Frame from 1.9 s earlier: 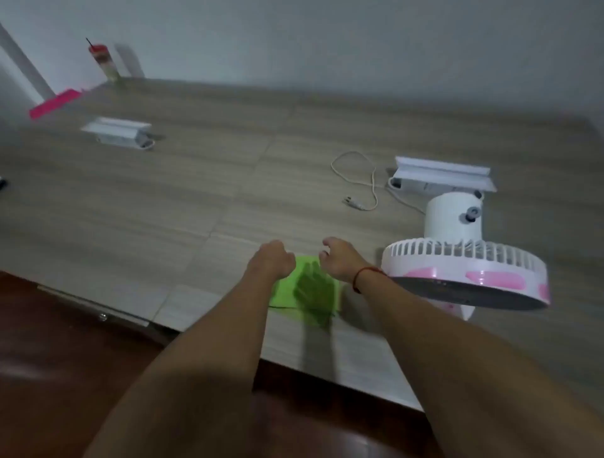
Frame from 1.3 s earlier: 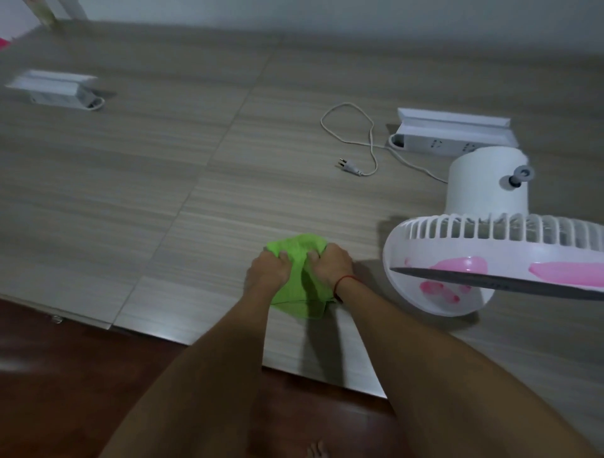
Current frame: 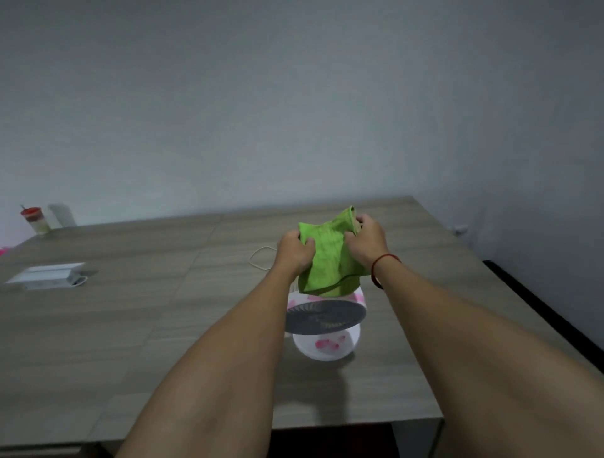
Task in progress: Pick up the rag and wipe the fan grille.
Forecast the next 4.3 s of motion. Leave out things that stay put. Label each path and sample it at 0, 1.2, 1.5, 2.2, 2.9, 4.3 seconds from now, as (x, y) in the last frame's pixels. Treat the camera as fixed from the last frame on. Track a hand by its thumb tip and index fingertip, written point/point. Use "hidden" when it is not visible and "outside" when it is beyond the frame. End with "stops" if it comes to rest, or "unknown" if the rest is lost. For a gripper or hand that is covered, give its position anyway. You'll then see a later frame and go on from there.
green rag: (330, 256) (344, 292) (326, 275) (341, 287) (342, 291) (324, 272)
white desk fan: (326, 314) (318, 298) (313, 295) (318, 288) (316, 287) (313, 282)
left hand: (310, 240)/(310, 244) (314, 308)/(307, 272) (316, 302)/(305, 273) (315, 295)/(299, 255) (300, 293)/(293, 258) (322, 259)/(314, 260)
right hand: (349, 235)/(349, 225) (357, 276)/(353, 278) (338, 266)/(342, 260) (359, 274)/(350, 282) (351, 276)/(342, 286) (325, 257)/(332, 248)

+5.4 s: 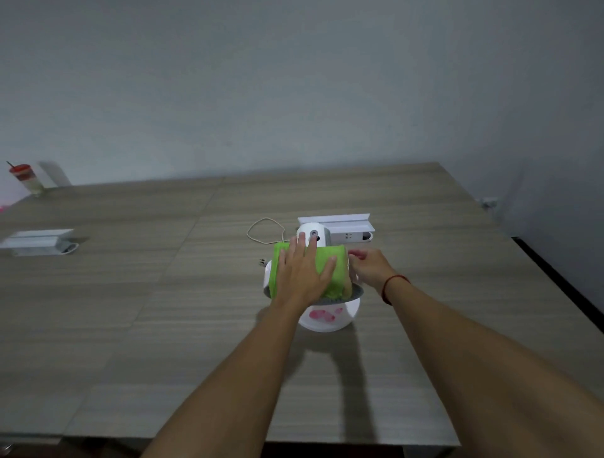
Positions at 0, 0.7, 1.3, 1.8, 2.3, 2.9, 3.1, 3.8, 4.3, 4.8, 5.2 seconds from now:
green rag: (316, 269) (306, 266) (288, 288) (311, 261) (309, 257) (294, 264) (303, 254) (304, 257) (294, 277) (294, 267) (297, 283)
white desk fan: (319, 274) (324, 274) (322, 270) (322, 267) (319, 266) (319, 259) (317, 262) (316, 257) (320, 253) (319, 249) (321, 248)
left hand: (333, 256)/(313, 231) (302, 252)/(289, 239) (266, 267)/(277, 278) (315, 247)/(308, 226) (318, 249)/(308, 230) (280, 243)/(277, 242) (298, 237)/(289, 222) (293, 241)/(280, 231) (275, 258)/(292, 267) (277, 246)/(293, 255) (286, 260)/(302, 262)
right hand: (351, 258)/(341, 258) (356, 252)/(348, 258) (354, 251)/(348, 258) (350, 249)/(346, 255) (349, 248)/(344, 253) (338, 233)/(337, 247) (319, 226)/(321, 237) (328, 223)/(329, 245) (337, 225)/(336, 245) (337, 220)/(338, 242) (341, 218)/(338, 233)

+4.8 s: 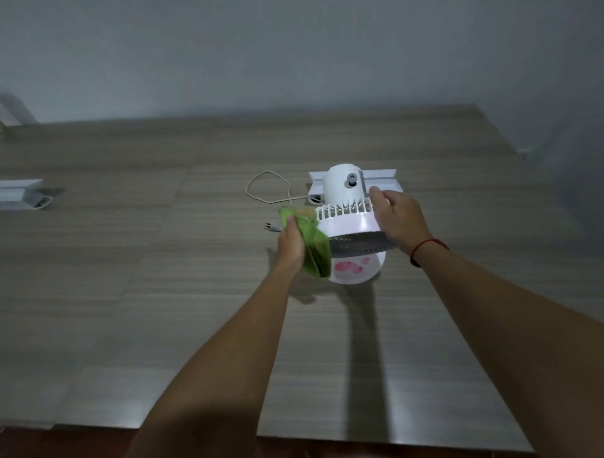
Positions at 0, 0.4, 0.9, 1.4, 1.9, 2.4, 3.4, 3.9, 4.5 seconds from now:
green rag: (311, 242) (315, 263) (360, 222) (367, 229) (380, 232) (377, 225) (350, 223) (357, 227) (364, 257)
white desk fan: (347, 225) (351, 223) (344, 221) (344, 219) (346, 220) (343, 218) (344, 219) (345, 215) (343, 210)
left hand: (291, 216)/(309, 226) (301, 233)/(322, 236) (386, 205)/(366, 178) (318, 204)/(314, 190) (328, 197)/(318, 187) (322, 197)/(316, 186) (305, 188)/(315, 190) (343, 199)/(324, 210) (340, 228)/(329, 243)
right hand: (374, 188)/(374, 216) (380, 185)/(372, 202) (420, 160)/(368, 192) (407, 200)/(405, 195) (410, 206)/(397, 210) (404, 195)/(390, 202) (355, 193)/(355, 173) (373, 203)/(394, 179) (382, 232)/(378, 241)

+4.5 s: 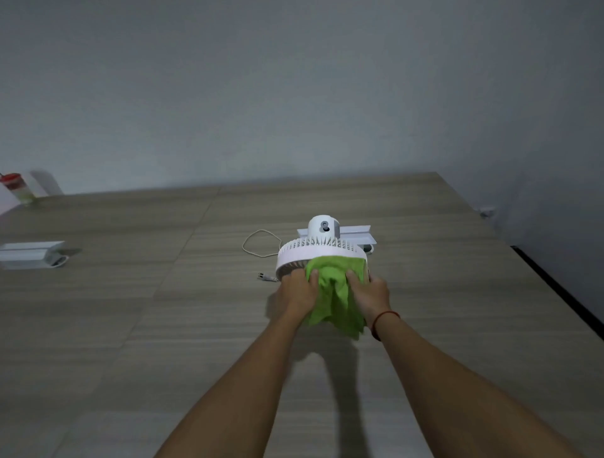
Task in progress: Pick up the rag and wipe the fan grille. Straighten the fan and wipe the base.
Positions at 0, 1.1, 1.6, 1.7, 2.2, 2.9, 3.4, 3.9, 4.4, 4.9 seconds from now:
green rag: (336, 293) (328, 363) (329, 372) (332, 388) (332, 401) (332, 401) (332, 401) (332, 401) (332, 401) (333, 413)
white desk fan: (322, 253) (322, 253) (322, 253) (322, 253) (322, 253) (323, 257) (323, 266) (326, 313) (330, 338) (331, 357)
left hand: (314, 267)/(307, 282) (314, 342)/(305, 331) (319, 371)/(308, 348) (321, 388)/(309, 363) (306, 362)/(300, 349) (299, 294)/(297, 284) (299, 304)/(297, 292) (294, 350)/(293, 333) (295, 374)/(295, 358) (313, 407)/(297, 397)
right hand: (348, 271)/(348, 279) (336, 347)/(343, 329) (337, 379)/(339, 358) (339, 396)/(342, 372) (346, 364)/(354, 347) (358, 296)/(360, 290) (358, 303)/(359, 303) (364, 348)/(364, 347) (369, 370)/(370, 364) (347, 420)/(371, 429)

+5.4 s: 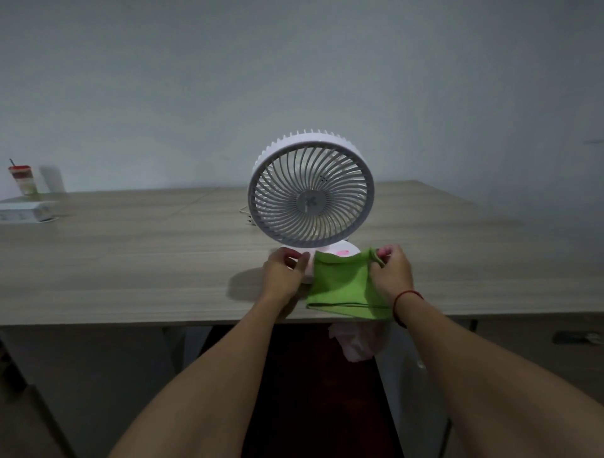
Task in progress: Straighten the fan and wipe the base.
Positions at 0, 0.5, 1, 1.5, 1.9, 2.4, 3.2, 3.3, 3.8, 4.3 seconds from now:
green rag: (347, 282) (358, 283) (354, 271) (361, 272) (352, 268) (360, 269) (363, 268) (360, 266) (360, 270) (344, 272)
left hand: (306, 252)/(301, 259) (287, 261)/(275, 249) stops
right hand: (374, 264)/(376, 256) (339, 277)/(334, 260) (347, 246)/(345, 256) (354, 255)/(356, 267) (326, 254)/(336, 250) (343, 250)/(347, 258) (348, 250)/(351, 260) (339, 248)/(343, 257) (348, 252)/(351, 252) (331, 263)/(334, 256)

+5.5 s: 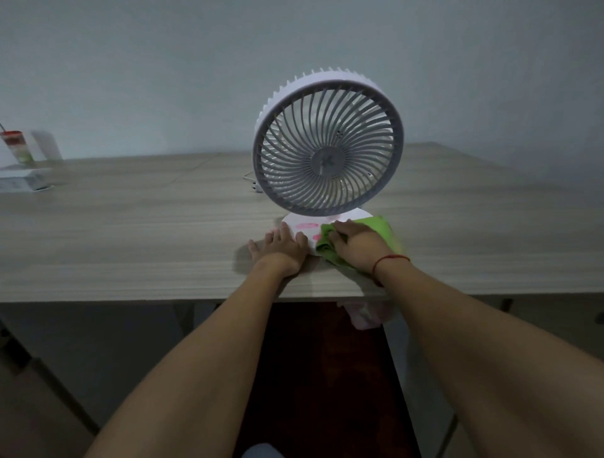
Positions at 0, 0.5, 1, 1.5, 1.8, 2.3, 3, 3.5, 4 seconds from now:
green rag: (356, 240) (362, 238) (362, 253) (359, 252) (343, 255) (325, 257) (304, 243) (301, 241) (295, 243)
left hand: (299, 233)/(281, 223) (299, 234)/(282, 223) (319, 229)/(303, 252) (336, 243)/(331, 243) (303, 228)/(300, 228) (318, 236)/(317, 240) (325, 233)/(318, 223) (318, 224)/(312, 220) (310, 223)/(302, 219)
right hand: (332, 233)/(335, 230) (340, 230)/(347, 226) (388, 229)/(401, 233) (362, 243)/(379, 232) (363, 245)/(365, 237) (361, 232)/(357, 230) stops

